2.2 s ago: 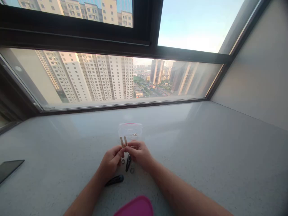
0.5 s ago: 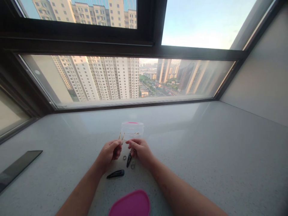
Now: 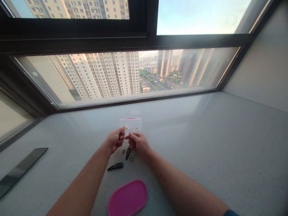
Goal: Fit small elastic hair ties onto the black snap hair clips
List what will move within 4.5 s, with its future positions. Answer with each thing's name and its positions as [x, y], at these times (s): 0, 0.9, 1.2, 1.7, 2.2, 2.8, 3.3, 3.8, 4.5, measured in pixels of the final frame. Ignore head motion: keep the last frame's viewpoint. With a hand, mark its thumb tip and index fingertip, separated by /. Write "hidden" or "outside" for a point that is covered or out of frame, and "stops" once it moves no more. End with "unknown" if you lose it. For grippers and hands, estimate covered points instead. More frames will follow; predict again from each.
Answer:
black snap hair clip: [116, 166] [117, 166] [117, 150] [116, 146] [117, 142] [118, 141] [116, 139] stops
black snap hair clip: [128, 153] [127, 152] [126, 151] [127, 139] stops
left hand: [126, 127]/[123, 135] [118, 170]/[117, 167] [120, 153]/[116, 153] [117, 144]/[118, 135] [117, 144]/[114, 144] [118, 142]/[118, 141] [118, 141]/[117, 139] [116, 142]/[116, 141] [115, 140]/[117, 142]
right hand: [129, 134]/[126, 139] [129, 153]/[123, 153] [128, 152]/[124, 151] [126, 140]/[131, 140] [125, 144]/[127, 141] [126, 141]/[128, 140] [125, 144]/[127, 142] [126, 142]/[127, 141] [124, 141]/[128, 141]

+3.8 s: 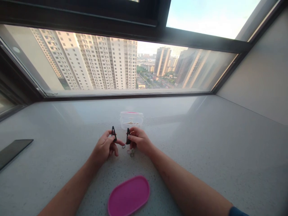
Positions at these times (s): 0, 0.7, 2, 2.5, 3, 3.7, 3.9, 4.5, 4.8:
black snap hair clip: [114, 134] [115, 134] [117, 140] [117, 141] [117, 138] stops
black snap hair clip: [128, 136] [128, 135] [131, 141] [130, 141] [129, 137] [127, 135] [127, 135] [133, 128] [133, 129]
left hand: [117, 136]/[116, 135] [116, 134]/[117, 137] [119, 138]/[119, 137] [120, 139]/[120, 139] [121, 139]/[119, 134] [123, 141]/[122, 138] [121, 140]/[121, 138] stops
right hand: [128, 137]/[128, 135] [126, 135]/[128, 136] [126, 135]/[127, 137] [126, 136]/[128, 139] [127, 134]/[128, 134] [125, 138]/[127, 139] [125, 138]/[127, 139] [133, 129]/[133, 133] [132, 130]/[132, 132]

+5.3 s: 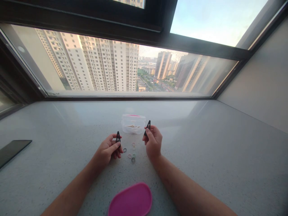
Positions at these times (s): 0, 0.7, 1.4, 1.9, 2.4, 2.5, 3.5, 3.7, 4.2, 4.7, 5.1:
black snap hair clip: [118, 139] [117, 138] [117, 139] [117, 141] [118, 143] stops
black snap hair clip: [148, 128] [146, 129] [135, 136] [133, 141] stops
right hand: [148, 128]/[146, 129] [145, 130]/[145, 128] [134, 135]/[132, 134] [131, 140]/[130, 140] [130, 140]/[129, 140] [130, 140]/[129, 140] [129, 140]/[128, 139] stops

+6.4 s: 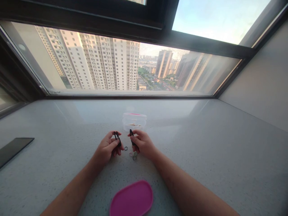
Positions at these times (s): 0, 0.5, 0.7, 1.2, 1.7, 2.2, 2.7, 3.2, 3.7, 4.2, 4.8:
black snap hair clip: [133, 137] [133, 137] [133, 137] [132, 137] [131, 136] [138, 135] [144, 131] [143, 133] [136, 136] [130, 140] [131, 134]
left hand: [121, 140]/[121, 135] [121, 140]/[120, 135] [121, 141]/[120, 136] [121, 139]/[121, 136] [118, 137]/[122, 137] [116, 134]/[120, 134] [118, 138]/[121, 136] [119, 141]/[121, 139] [118, 138]/[120, 139] [118, 136]/[118, 140] [119, 135]/[121, 140]
right hand: [130, 137]/[129, 137] [133, 140]/[129, 136] [134, 144]/[129, 135] [131, 142]/[128, 135] [129, 139]/[127, 138] [138, 135]/[137, 139] [144, 126]/[147, 139] [143, 126]/[141, 136] [135, 134]/[136, 139] [128, 142]/[133, 146] [133, 134]/[133, 139]

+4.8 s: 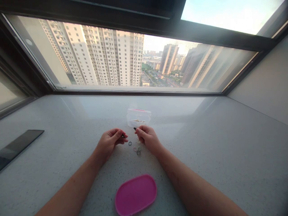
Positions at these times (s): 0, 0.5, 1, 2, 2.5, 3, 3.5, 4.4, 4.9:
black snap hair clip: [123, 136] [122, 133] [123, 132] [125, 132] [125, 131] [122, 131] [122, 129] [124, 131] [125, 131]
left hand: [124, 130]/[125, 135] [124, 131]/[123, 131] [127, 134]/[125, 132] [128, 137]/[126, 135] [127, 136]/[125, 134] [126, 135]/[124, 134] [126, 134]/[123, 135] [127, 135]/[124, 136] [127, 136]/[125, 135]
right hand: [137, 130]/[137, 134] [135, 134]/[133, 130] [135, 132]/[135, 137] [135, 134]/[133, 134] [133, 135]/[134, 137] [135, 131]/[134, 133] [132, 133]/[135, 136] stops

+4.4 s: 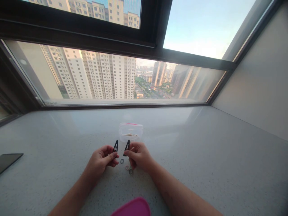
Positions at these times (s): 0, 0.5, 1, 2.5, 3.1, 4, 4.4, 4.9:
left hand: [119, 152]/[115, 153] [119, 153]/[117, 152] [120, 154]/[117, 154] [118, 153]/[116, 150] [120, 153]/[117, 149] [120, 155]/[119, 154] [121, 154]/[120, 155] [121, 155]/[121, 156]
right hand: [124, 152]/[128, 154] [124, 152]/[126, 154] [124, 151]/[126, 154] [123, 153]/[122, 153] [123, 155]/[122, 150] [123, 155]/[123, 151] [123, 153]/[125, 155] [123, 154]/[125, 156]

